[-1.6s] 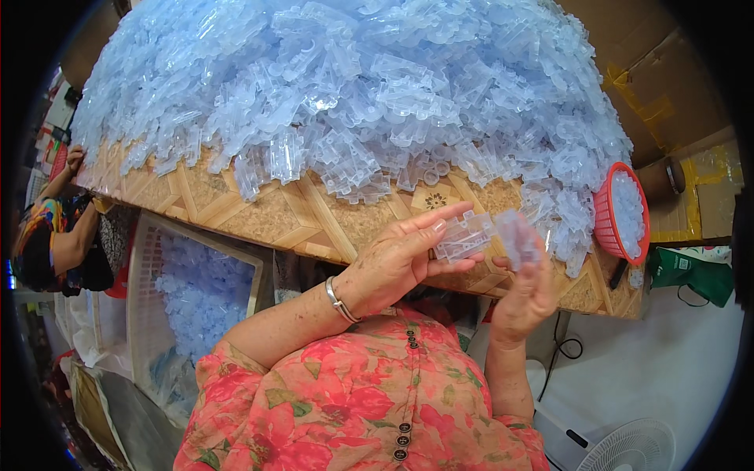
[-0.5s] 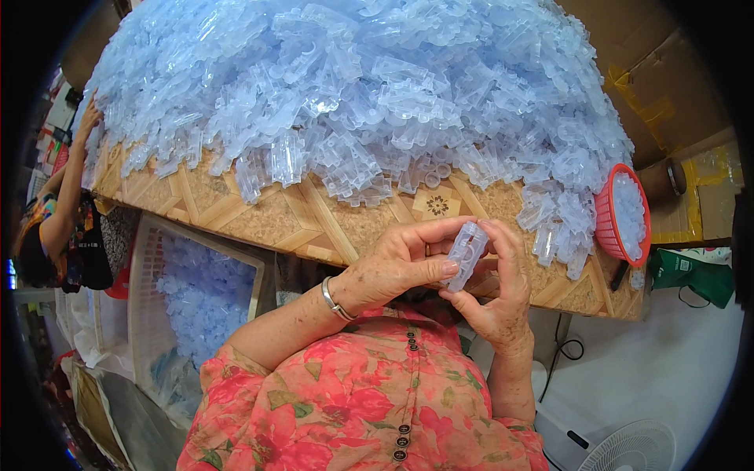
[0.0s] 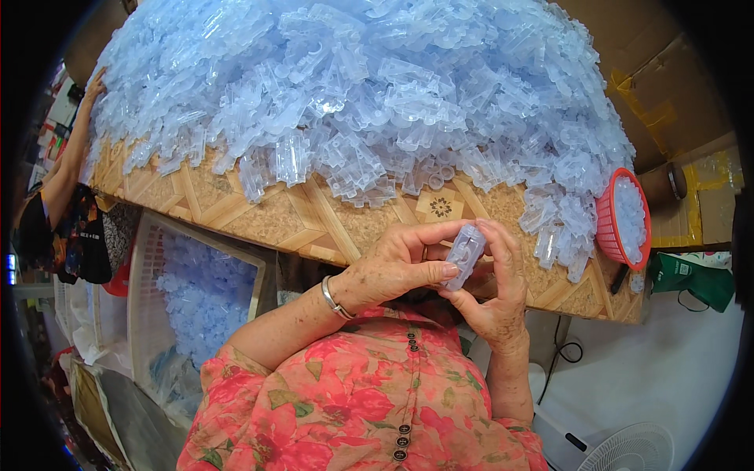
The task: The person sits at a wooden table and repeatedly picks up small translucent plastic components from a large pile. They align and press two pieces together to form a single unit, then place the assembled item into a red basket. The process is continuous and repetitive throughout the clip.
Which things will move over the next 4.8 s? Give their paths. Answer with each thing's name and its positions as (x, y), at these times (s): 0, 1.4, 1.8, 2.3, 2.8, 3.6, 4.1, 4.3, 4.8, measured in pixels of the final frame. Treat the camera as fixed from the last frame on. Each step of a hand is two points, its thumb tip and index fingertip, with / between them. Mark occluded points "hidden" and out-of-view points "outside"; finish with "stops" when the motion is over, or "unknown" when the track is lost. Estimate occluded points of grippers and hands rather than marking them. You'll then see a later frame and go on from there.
translucent plastic shell half: (461, 257) (457, 228) (447, 229) (454, 241) (461, 260) (458, 234) (455, 229) (456, 225) (456, 236)
translucent plastic shell half: (470, 256) (473, 237) (492, 234) (500, 235) (495, 243) (481, 215) stops
translucent plastic shell half: hidden hidden hidden hidden hidden hidden (533, 219) (515, 237) (520, 234)
left hand: (455, 269)/(472, 224) (446, 224)/(467, 206) (434, 208)/(458, 219) (438, 223)/(460, 230) (455, 262)/(468, 261) (459, 243)/(470, 229) (445, 200)/(467, 204) (445, 203)/(468, 201) (449, 220)/(470, 216)
right hand: (444, 286)/(481, 224) (443, 270)/(489, 198) (522, 238)/(495, 218) (523, 240)/(506, 219) (518, 242)/(507, 227) (575, 232)/(599, 221) (552, 241)/(566, 237) (504, 276)/(518, 251) (508, 264)/(532, 209)

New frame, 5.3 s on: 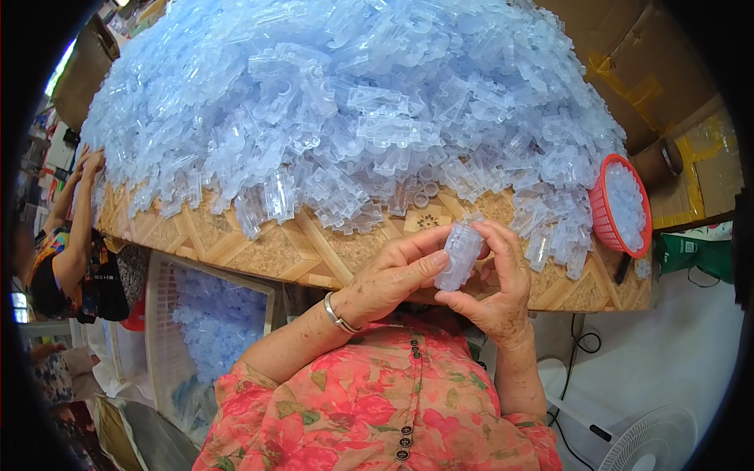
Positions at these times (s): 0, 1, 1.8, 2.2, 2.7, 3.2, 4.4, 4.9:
translucent plastic shell half: (456, 257) (465, 276) (465, 265) (462, 264) (459, 259) (440, 250) (459, 259) (460, 259)
translucent plastic shell half: (467, 250) (475, 271) (474, 265) (470, 265) (467, 260) (446, 254) (466, 261) (467, 261)
left hand: (446, 252)/(465, 225) (454, 279)/(477, 244) (453, 285)/(470, 231) (449, 280)/(469, 232) (448, 281)/(460, 225) (432, 273)/(438, 225) (443, 268)/(461, 229) (443, 271)/(461, 230)
right hand: (436, 295)/(474, 225) (435, 307)/(483, 245) (437, 298)/(483, 231) (435, 290)/(480, 230) (430, 286)/(477, 226) (432, 284)/(464, 222) (430, 290)/(475, 218) (430, 284)/(478, 221)

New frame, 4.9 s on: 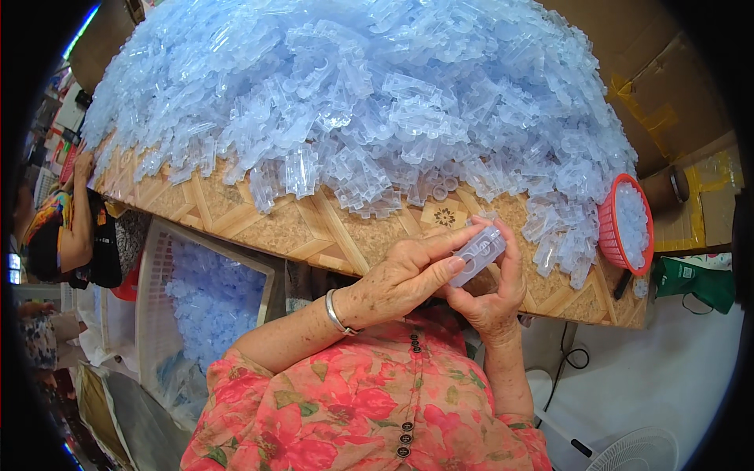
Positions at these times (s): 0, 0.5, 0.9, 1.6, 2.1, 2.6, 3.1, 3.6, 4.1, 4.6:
translucent plastic shell half: (475, 254) (476, 258) (475, 255) (476, 254) (461, 250) (443, 248) (452, 246) (434, 239) stops
translucent plastic shell half: (481, 258) (481, 262) (481, 259) (482, 258) (466, 255) (446, 253) (454, 251) (432, 245) stops
left hand: (459, 264)/(479, 226) (457, 265)/(476, 234) (459, 267)/(479, 229) (458, 267)/(475, 231) (459, 282)/(464, 228) (432, 262)/(441, 234) (439, 261)/(448, 232) (422, 255)/(433, 225) stops
right hand: (441, 277)/(496, 219) (441, 281)/(498, 223) (439, 277)/(495, 220) (444, 276)/(494, 219) (434, 271)/(486, 219) (448, 265)/(457, 236) (481, 246)/(493, 225) (240, 426)/(192, 387) (251, 419)/(210, 368) (334, 341)/(329, 282)

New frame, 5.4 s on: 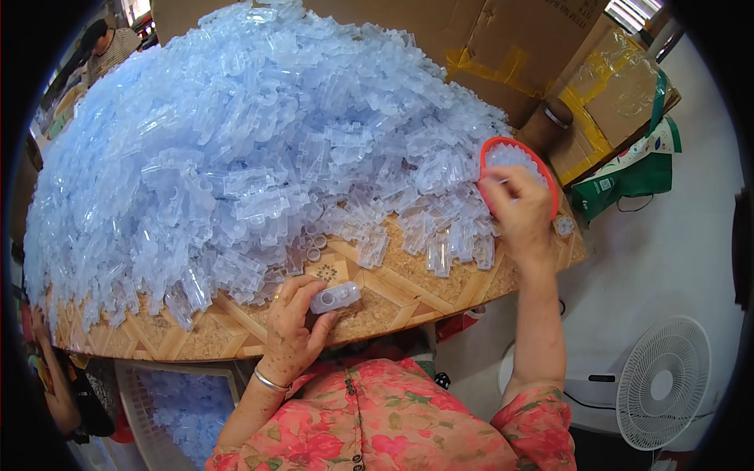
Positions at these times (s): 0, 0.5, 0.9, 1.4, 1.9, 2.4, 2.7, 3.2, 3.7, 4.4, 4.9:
translucent plastic shell half: (335, 296) (339, 295) (342, 294) (340, 294) (340, 295) (344, 295) (356, 299) (367, 307) (343, 309) hidden hidden
translucent plastic shell half: (372, 247) (372, 247) (372, 247) (372, 247) (372, 247) (372, 247) (372, 247) (372, 247) (372, 247) (376, 246) (358, 279)
translucent plastic shell half: (337, 301) (342, 299) (346, 298) (344, 297) (344, 296) (347, 298) (359, 302) (369, 310) (347, 312) hidden hidden
small translucent plastic cap: hidden (395, 282) (387, 287) (336, 295) (336, 295) (335, 296) (335, 299) (335, 305) (335, 311) hidden hidden
left hand: (329, 315)/(324, 284) (333, 312)/(325, 284) (339, 311)/(328, 283) (343, 311)/(331, 284) (338, 311)/(334, 286) (340, 311)/(328, 280) (353, 295)/(356, 274) (358, 299)/(366, 287) (333, 312)/(343, 295) (266, 361)/(268, 331) (354, 289)/(368, 272)
right hand: (488, 184)/(487, 175) (397, 295)/(391, 274) (386, 299)/(387, 279) (350, 303)/(343, 285) (345, 302)/(339, 284) (358, 289)/(362, 262) (357, 290)/(358, 284) (357, 298)/(361, 290) (354, 309)/(356, 284) (379, 271)/(384, 259) (359, 313)/(355, 305)

